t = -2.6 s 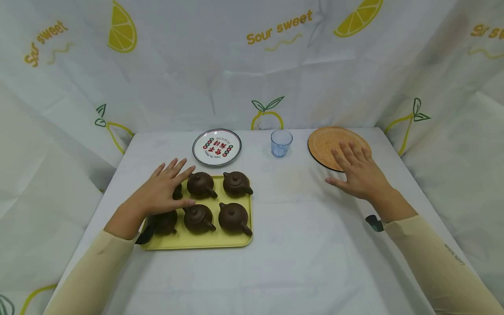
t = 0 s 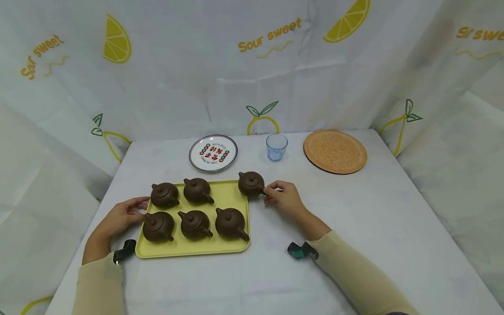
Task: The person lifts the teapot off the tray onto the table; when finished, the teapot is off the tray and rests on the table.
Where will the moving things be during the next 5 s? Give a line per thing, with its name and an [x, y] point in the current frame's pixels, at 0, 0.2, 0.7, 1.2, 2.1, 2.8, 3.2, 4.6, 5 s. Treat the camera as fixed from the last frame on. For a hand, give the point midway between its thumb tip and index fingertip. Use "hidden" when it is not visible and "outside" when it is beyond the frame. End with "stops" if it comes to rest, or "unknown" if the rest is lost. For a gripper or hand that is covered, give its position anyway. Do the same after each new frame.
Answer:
brown clay teapot: [251, 184] [261, 183] [268, 184] stops
brown clay teapot: [230, 223] [230, 223] [230, 223] [230, 223] [230, 223] [234, 220] [240, 209] [301, 175] [301, 177]
right hand: [271, 191] [281, 189] [288, 190] [292, 191] [249, 238] [255, 235] [261, 224] [320, 187] [321, 189]

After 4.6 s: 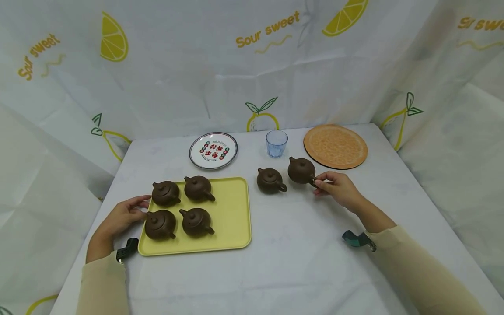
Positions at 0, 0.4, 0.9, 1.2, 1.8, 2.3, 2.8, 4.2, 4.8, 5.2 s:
brown clay teapot: [197, 222] [197, 222] [197, 222] [197, 222] [197, 222] [197, 222] [197, 222] [208, 211] [239, 192] [258, 181]
right hand: [321, 183] [321, 185] [322, 185] [323, 185] [292, 188] [234, 217] [213, 236] [231, 221] [261, 202] [280, 191]

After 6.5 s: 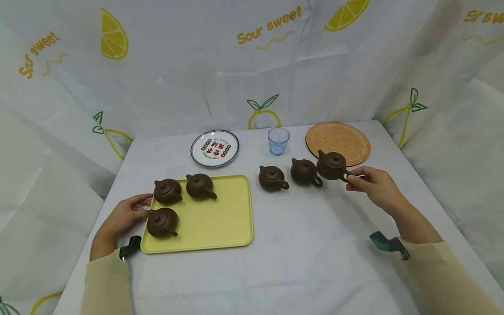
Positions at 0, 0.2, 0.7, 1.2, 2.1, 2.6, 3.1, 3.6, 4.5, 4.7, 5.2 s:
brown clay teapot: [332, 165] [335, 168] [339, 172] stops
right hand: [355, 177] [359, 180] [362, 183] [363, 184] [340, 168] [287, 180] [244, 193] [219, 195] [215, 196] [218, 196] [224, 197]

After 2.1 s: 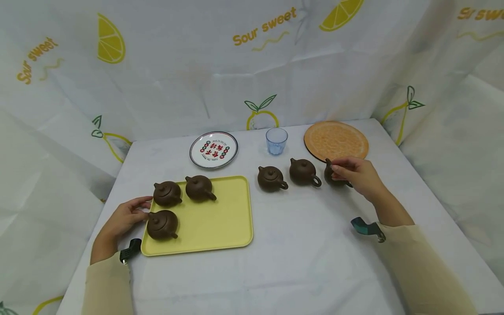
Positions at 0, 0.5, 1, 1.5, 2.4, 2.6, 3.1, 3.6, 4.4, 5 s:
brown clay teapot: [199, 187] [199, 187] [199, 187] [199, 187] [199, 187] [200, 188] [203, 189] [233, 192] [267, 209] [270, 215]
right hand: [338, 167] [285, 179] [243, 194] [218, 196] [215, 197] [217, 197] [223, 198] [255, 203] [290, 222] [295, 227]

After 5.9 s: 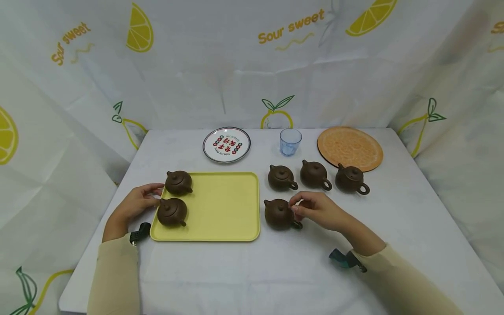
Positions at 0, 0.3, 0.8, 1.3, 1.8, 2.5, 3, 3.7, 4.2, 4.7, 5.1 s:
brown clay teapot: [172, 212] [172, 212] [172, 212] [172, 212] [172, 212] [174, 214] [184, 205] [208, 199] [230, 194] [264, 189] [291, 191]
right hand: [297, 210] [268, 209] [220, 217] [190, 222] [184, 225] [192, 222] [203, 215] [231, 208] [255, 204] [292, 198] [318, 200]

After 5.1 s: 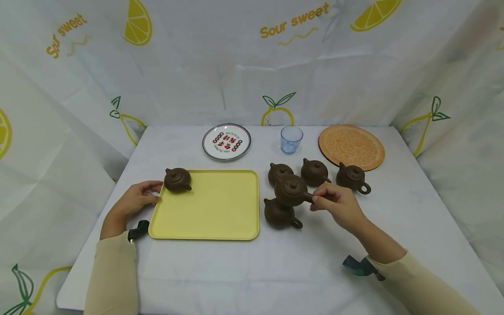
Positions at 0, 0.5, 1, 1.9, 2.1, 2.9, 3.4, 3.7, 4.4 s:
brown clay teapot: [291, 190] [310, 202] [317, 209] stops
right hand: [319, 200] [338, 214] [344, 222] [345, 223] [349, 214] [245, 181] [206, 187] [194, 193] [191, 189]

